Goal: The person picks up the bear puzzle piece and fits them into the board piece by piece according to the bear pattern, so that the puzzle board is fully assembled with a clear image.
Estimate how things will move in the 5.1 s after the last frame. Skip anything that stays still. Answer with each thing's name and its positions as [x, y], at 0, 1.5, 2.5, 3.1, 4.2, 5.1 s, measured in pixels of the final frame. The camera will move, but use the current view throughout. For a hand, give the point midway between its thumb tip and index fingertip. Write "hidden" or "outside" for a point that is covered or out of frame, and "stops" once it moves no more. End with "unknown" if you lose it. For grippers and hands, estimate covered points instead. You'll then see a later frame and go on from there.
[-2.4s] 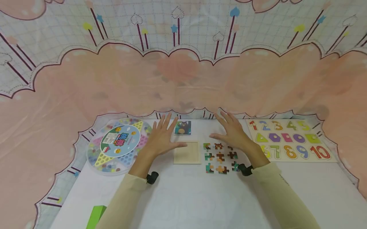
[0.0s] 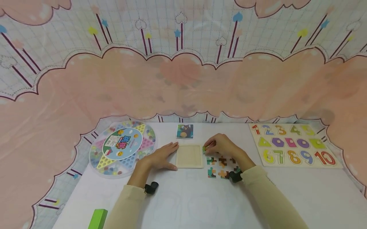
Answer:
green corner puzzle piece: [205, 149] [181, 150] stops
right hand: [201, 149] [178, 150] [179, 148] [180, 147] [215, 148] [216, 151]

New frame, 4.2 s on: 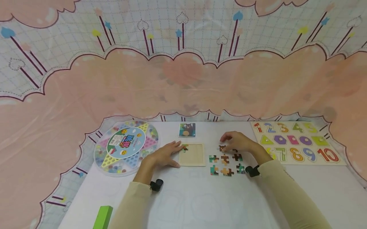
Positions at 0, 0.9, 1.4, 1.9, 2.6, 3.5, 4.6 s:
bear face puzzle piece: [222, 148] [222, 148] [222, 145] [212, 142] [196, 146] [190, 148] [191, 148]
right hand: [217, 146] [219, 149] [220, 146] [209, 143] [193, 146] [187, 148] [188, 148]

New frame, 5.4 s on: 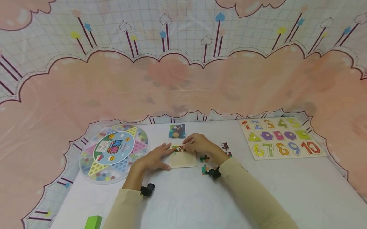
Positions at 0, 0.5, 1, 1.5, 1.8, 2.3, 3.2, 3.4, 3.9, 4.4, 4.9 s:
dark corner puzzle piece: [225, 146] [225, 146] [225, 146] [225, 145] [226, 146] [226, 146] [206, 141] [198, 143] [190, 146] stops
right hand: [179, 145] [197, 137] [219, 135] [220, 146] [220, 147] [220, 147] [202, 142] [194, 144] [184, 147] [184, 149] [184, 150]

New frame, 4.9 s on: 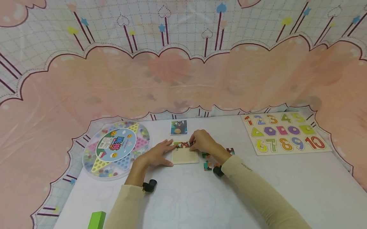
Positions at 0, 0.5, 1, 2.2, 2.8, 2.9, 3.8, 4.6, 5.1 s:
right hand: [185, 147] [186, 146] [186, 146] [202, 148] [203, 155] [203, 156] [202, 156] [201, 155] [196, 151]

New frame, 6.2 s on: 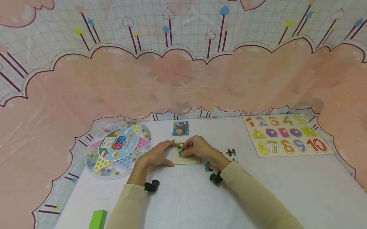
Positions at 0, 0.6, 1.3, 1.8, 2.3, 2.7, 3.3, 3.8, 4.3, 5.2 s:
right hand: [178, 153] [174, 153] [175, 153] [175, 153] [175, 153] [182, 146] [211, 145] [214, 155] [213, 157] [212, 157]

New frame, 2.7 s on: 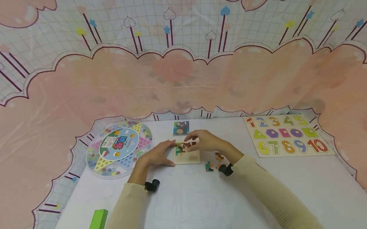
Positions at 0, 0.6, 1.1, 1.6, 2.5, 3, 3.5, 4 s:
bear belly puzzle piece: [219, 156] [219, 156] [219, 156] [220, 154] [220, 154] [215, 152] [202, 151] [190, 150]
right hand: [182, 146] [211, 145] [215, 155] [214, 157] [213, 157] [209, 153] [197, 151] [185, 150]

